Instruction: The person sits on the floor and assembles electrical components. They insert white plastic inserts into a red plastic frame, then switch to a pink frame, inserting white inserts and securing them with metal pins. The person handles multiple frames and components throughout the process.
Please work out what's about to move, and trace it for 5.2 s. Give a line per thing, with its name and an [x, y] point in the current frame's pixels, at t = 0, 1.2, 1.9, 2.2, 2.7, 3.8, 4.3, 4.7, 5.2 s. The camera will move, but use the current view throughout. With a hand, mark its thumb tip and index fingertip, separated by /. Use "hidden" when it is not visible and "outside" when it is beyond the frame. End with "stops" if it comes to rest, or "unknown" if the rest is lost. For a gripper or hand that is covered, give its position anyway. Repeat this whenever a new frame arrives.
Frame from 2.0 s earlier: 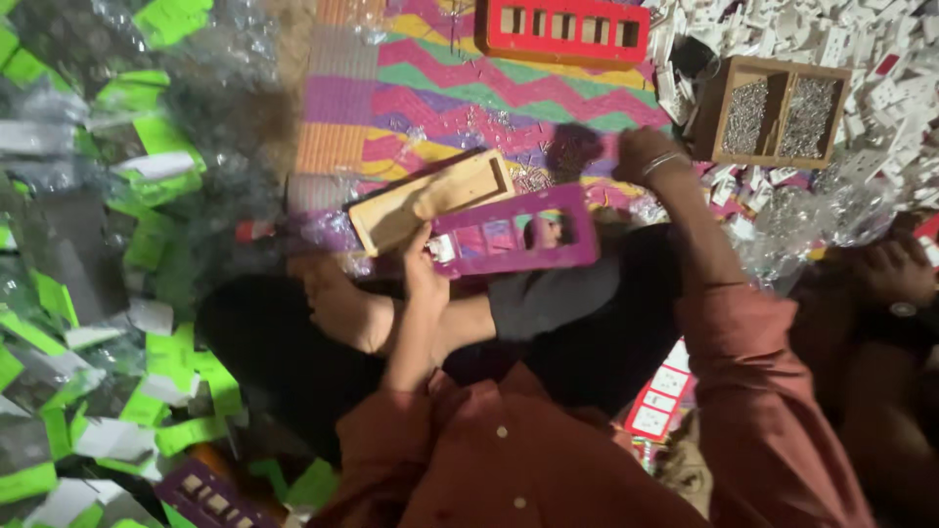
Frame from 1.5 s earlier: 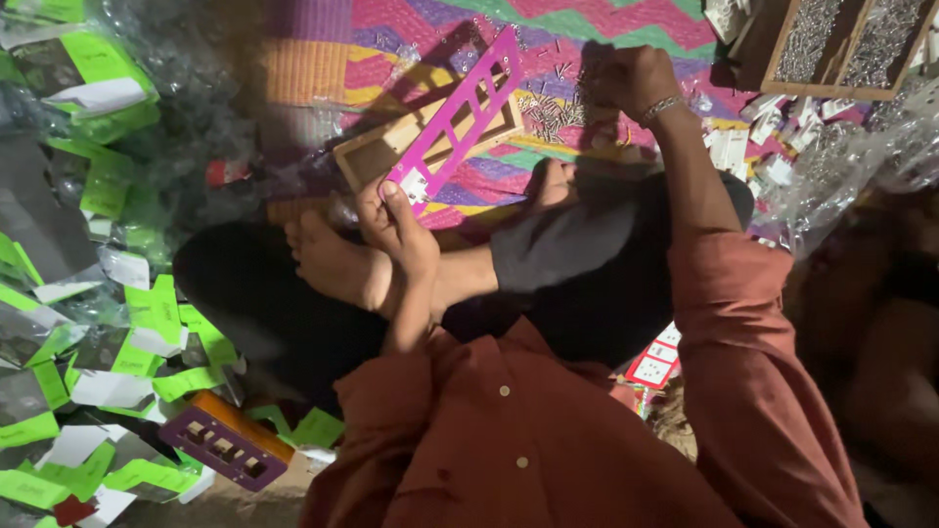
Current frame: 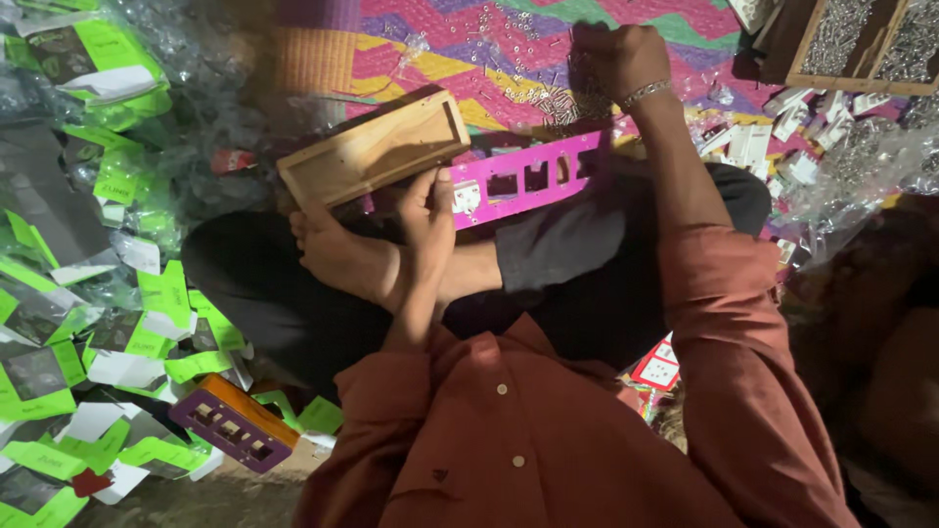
pink plastic switch frame: [521, 179] [495, 93] [511, 75] [508, 72] [539, 81] [549, 86] [547, 82] [558, 82] [561, 78]
white plastic socket insert: [467, 198] [461, 161] [483, 146] [481, 145] [493, 142] [492, 144] [493, 141] [500, 142] [503, 147]
small metal screw: hidden hidden hidden hidden hidden hidden hidden [538, 102] [524, 143]
left hand: [442, 175]/[450, 168] [449, 171]/[447, 152] [468, 154]/[467, 136] [474, 156]/[471, 136] [490, 167]/[492, 141] [487, 177]/[491, 150] [485, 168]/[492, 143] [495, 172]/[498, 159] [503, 180]/[506, 168]
right hand: [587, 47]/[578, 36] [541, 100]/[543, 94] [529, 100]/[536, 90] [531, 105]/[534, 86] [583, 95]/[587, 99] [545, 128]/[550, 133] [555, 110]/[566, 113] [538, 113]/[540, 106] [527, 141]/[529, 133]

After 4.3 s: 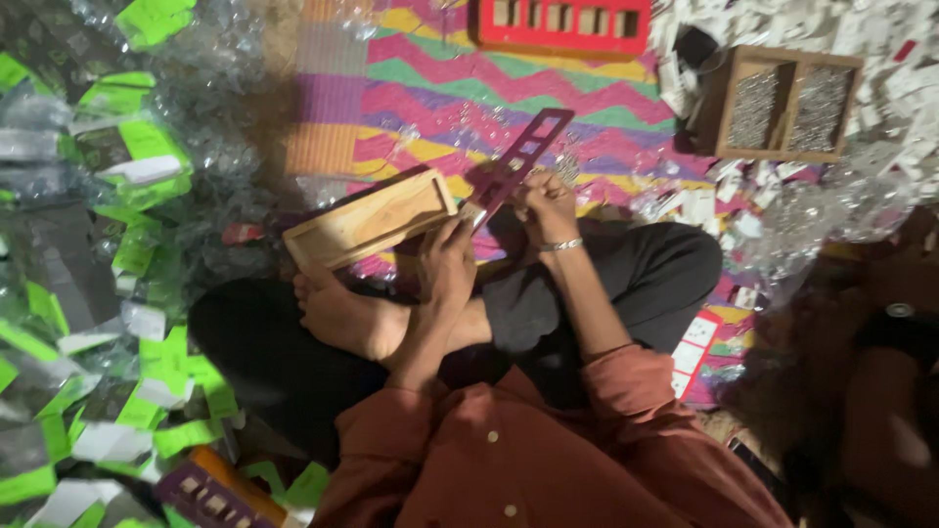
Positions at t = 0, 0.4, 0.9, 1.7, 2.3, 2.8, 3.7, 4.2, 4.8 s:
pink plastic switch frame: [516, 164] [526, 164] [528, 161] [532, 160] [512, 158] [488, 158] stops
small metal screw: hidden [510, 181] [501, 215] hidden hidden hidden hidden hidden hidden
left hand: [467, 238]/[472, 216] [476, 241]/[478, 229] [484, 248]/[486, 237] [487, 244]/[489, 238] [469, 235]/[469, 207] [456, 224]/[454, 209] [457, 223]/[458, 221] stops
right hand: [525, 187]/[535, 189] [511, 190]/[512, 184] [503, 213]/[504, 206] [498, 231]/[480, 224] [513, 190]/[505, 183] [492, 186]/[493, 186] [466, 219]/[453, 200] [462, 218]/[460, 208] [468, 220]/[465, 211]

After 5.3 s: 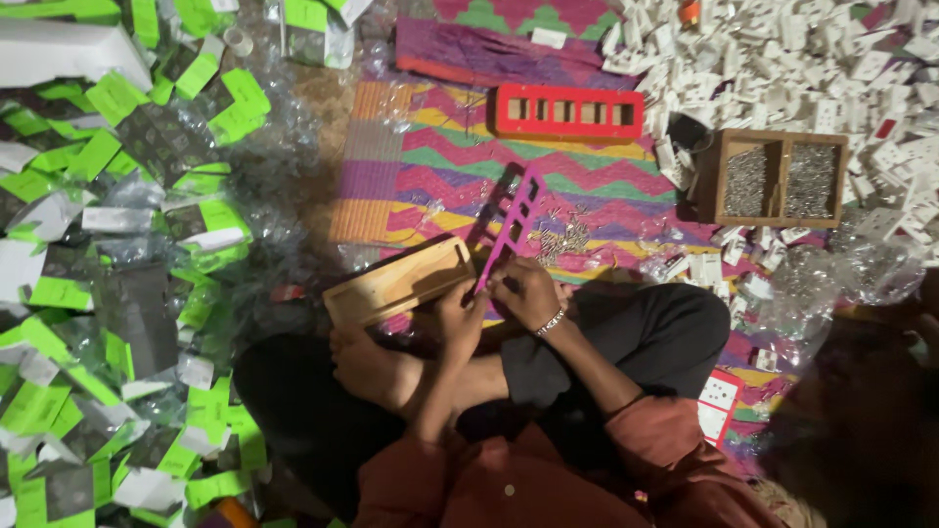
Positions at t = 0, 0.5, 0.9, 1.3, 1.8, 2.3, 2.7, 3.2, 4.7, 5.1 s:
pink plastic switch frame: [511, 229] [518, 236] [511, 250] [512, 250] [511, 254] [514, 246] [508, 245] [503, 240] [534, 249] [536, 251]
white plastic socket insert: hidden hidden hidden hidden hidden [496, 295] [492, 289] [491, 283] [516, 299] [519, 302]
left hand: [484, 288]/[484, 280] [489, 295]/[486, 284] [489, 296]/[480, 280] [491, 297]/[482, 280] [491, 297]/[486, 284] [486, 294]/[482, 281] [485, 293]/[481, 279] [482, 287]/[483, 278] [501, 288]/[506, 285] [504, 291]/[508, 287]
right hand: [493, 286]/[497, 277] [500, 294]/[502, 286] [499, 294]/[504, 287] [499, 294]/[501, 286] [500, 285]/[505, 283] [514, 283]/[510, 280] [513, 274]/[506, 274] [522, 276]/[512, 262] [510, 285]/[503, 283] [513, 291]/[506, 288]

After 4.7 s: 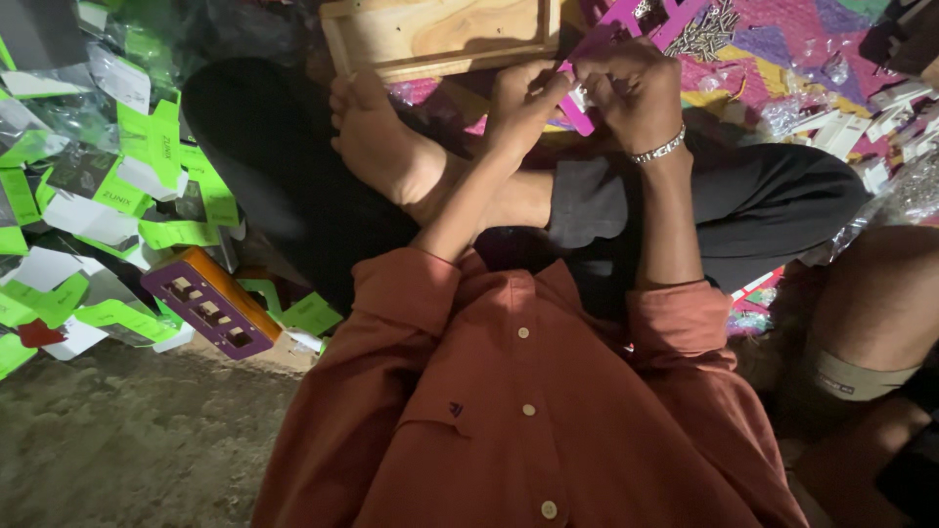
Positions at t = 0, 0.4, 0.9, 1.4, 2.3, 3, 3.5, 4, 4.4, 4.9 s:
pink plastic switch frame: [638, 29] [639, 33] [640, 29] [638, 31] [643, 31] [637, 26] [637, 24] [627, 21] outside outside
white plastic socket insert: [581, 97] [583, 102] [581, 101] [578, 100] hidden hidden hidden [558, 72] [529, 36] [536, 41]
left hand: [569, 76]/[575, 72] [572, 81]/[576, 76] [571, 80]/[577, 76] [570, 78]/[574, 76] [561, 80]/[564, 75] [542, 71]/[548, 79] [550, 65]/[555, 57] [540, 60]/[535, 43] [506, 40]/[521, 29] [525, 54]/[521, 20]
right hand: [590, 76]/[585, 70] [589, 86]/[584, 78] [584, 87]/[585, 73] [591, 85]/[595, 75] [582, 89]/[587, 78] [558, 75]/[570, 66] [580, 60]/[583, 56] [737, 33]/[752, 31] [724, 36]/[728, 23] [724, 21]/[726, 14]

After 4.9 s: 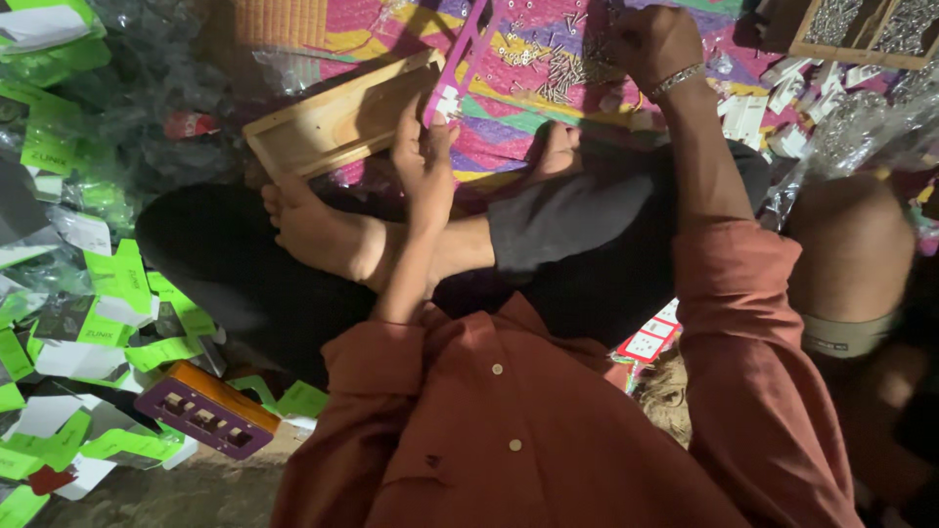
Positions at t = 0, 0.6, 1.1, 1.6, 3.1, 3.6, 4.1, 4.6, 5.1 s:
pink plastic switch frame: [467, 35] [474, 53] [494, 57] [505, 69] [520, 74] [524, 74] [517, 84] [518, 75] [518, 69]
white plastic socket insert: [446, 104] [459, 108] [468, 110] [490, 118] [470, 116] [475, 117] [469, 124] [473, 119] [477, 120]
left hand: [439, 118]/[429, 90] [456, 123]/[445, 102] [470, 132]/[461, 106] [490, 143]/[486, 112] [455, 123]/[454, 108] [461, 124]/[465, 106] [448, 120]/[451, 109] [440, 115]/[458, 104] [450, 114]/[443, 101]
right hand: [614, 42]/[614, 36] [598, 50]/[589, 38] [596, 43]/[586, 28] [593, 26]/[602, 21] [473, 173]/[467, 108] [486, 175]/[471, 104] [635, 45]/[621, 46] [587, 87]/[585, 69] [585, 41]/[591, 27]

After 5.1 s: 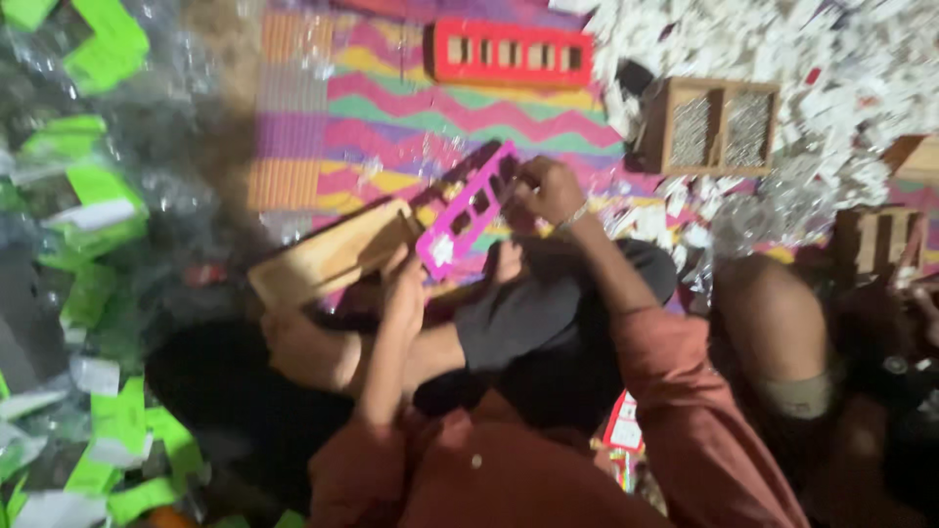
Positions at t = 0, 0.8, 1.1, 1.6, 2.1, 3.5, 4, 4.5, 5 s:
pink plastic switch frame: [469, 210] [485, 227] [501, 214] [495, 209] [443, 184] [445, 201] [444, 199] [447, 199] [437, 187]
white plastic socket insert: [442, 251] [463, 276] [470, 258] [471, 242] [450, 231] [449, 249] [448, 250] [452, 248] [440, 232]
small metal screw: hidden hidden hidden hidden [495, 165] [472, 237] [460, 244] [462, 239] hidden
left hand: [418, 249]/[412, 239] [449, 264]/[455, 263] [431, 212]/[434, 229] [463, 256]/[461, 228] [430, 250]/[454, 226] [460, 270]/[456, 253] [463, 268]/[456, 251] [463, 269]/[457, 243] [446, 256]/[442, 222]
right hand: [516, 186]/[519, 176] [448, 227]/[447, 221] [479, 201]/[475, 198] [508, 174]/[500, 181] [510, 162]/[498, 159] [487, 229]/[477, 232] [470, 247]/[464, 244] [464, 247]/[469, 242] [497, 198]/[489, 197]

